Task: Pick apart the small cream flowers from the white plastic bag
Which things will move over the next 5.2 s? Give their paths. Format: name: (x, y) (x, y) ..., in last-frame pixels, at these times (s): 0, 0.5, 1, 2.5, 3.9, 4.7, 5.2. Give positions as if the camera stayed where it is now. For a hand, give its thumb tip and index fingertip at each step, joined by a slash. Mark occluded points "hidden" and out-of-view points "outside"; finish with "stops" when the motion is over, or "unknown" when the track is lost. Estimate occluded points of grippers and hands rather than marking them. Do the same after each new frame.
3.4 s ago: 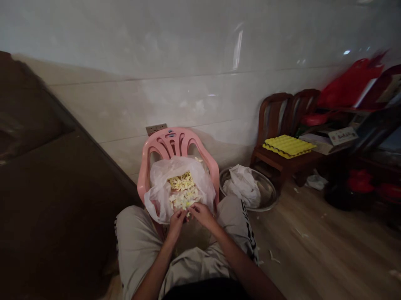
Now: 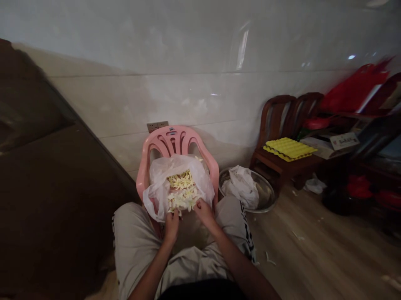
small cream flower: (179, 212) (179, 214) (182, 216) (186, 214) stops
left hand: (179, 206)/(180, 213) (176, 204)/(180, 214) (182, 207)/(182, 222) (188, 210)/(186, 216) (185, 209)/(182, 214) (186, 208)/(184, 212) (185, 207)/(186, 211)
right hand: (193, 206)/(196, 207) (190, 207)/(191, 211) (181, 217)/(185, 221) (185, 211)/(187, 215) (187, 212)/(189, 212) (187, 211)/(184, 213) (187, 210)/(184, 211)

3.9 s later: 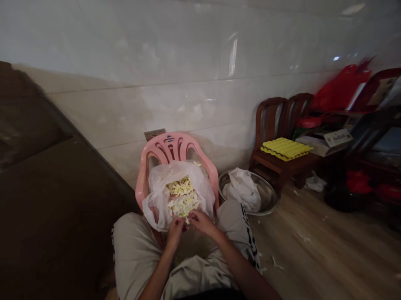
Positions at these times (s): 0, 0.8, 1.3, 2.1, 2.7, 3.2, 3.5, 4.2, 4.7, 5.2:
small cream flower: (187, 220) (187, 220) (188, 222) (187, 220) (188, 220) (188, 219) (189, 220) (195, 227) hidden hidden
left hand: (186, 217)/(183, 222) (187, 215)/(185, 220) (186, 215)/(187, 219) (187, 215)/(188, 220) (187, 215)/(188, 221) (187, 215)/(188, 221) (188, 217)/(189, 223) (173, 215)/(175, 221) (179, 214)/(180, 221) (183, 216)/(183, 223)
right hand: (188, 219)/(190, 220) (187, 218)/(184, 221) (188, 217)/(184, 219) (186, 216)/(185, 218) (186, 216)/(185, 217) (187, 215)/(186, 217) (188, 218)/(188, 221) (197, 231)/(198, 231) (192, 210)/(190, 209) (187, 216)/(185, 219)

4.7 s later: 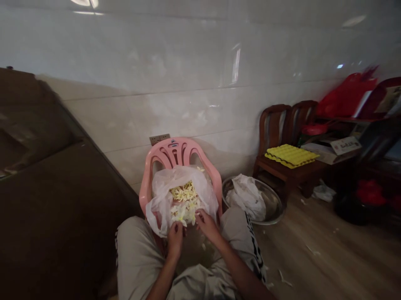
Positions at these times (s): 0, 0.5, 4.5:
right hand: (195, 216)/(194, 215) (190, 222)/(189, 225) unknown

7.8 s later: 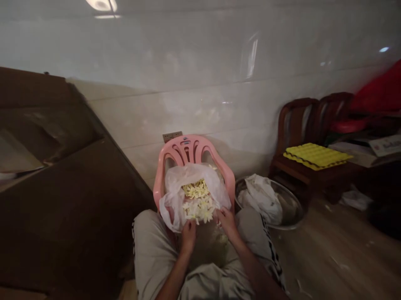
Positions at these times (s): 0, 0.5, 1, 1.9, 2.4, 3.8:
right hand: (215, 209)/(218, 216) (209, 214)/(210, 214) (207, 218)/(204, 213) (211, 224)/(211, 227) (208, 225)/(207, 228) (214, 238)/(214, 240)

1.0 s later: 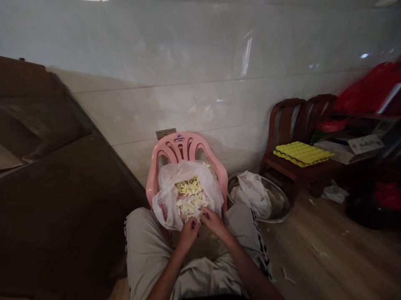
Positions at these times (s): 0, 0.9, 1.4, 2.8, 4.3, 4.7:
left hand: (199, 222)/(197, 225) (197, 223)/(197, 226) (197, 222)/(199, 219) (205, 234)/(202, 237) unknown
right hand: (200, 214)/(197, 210) (204, 220)/(203, 223) (201, 221)/(200, 224) (207, 234)/(206, 235) (210, 232)/(209, 230) (208, 233)/(210, 231)

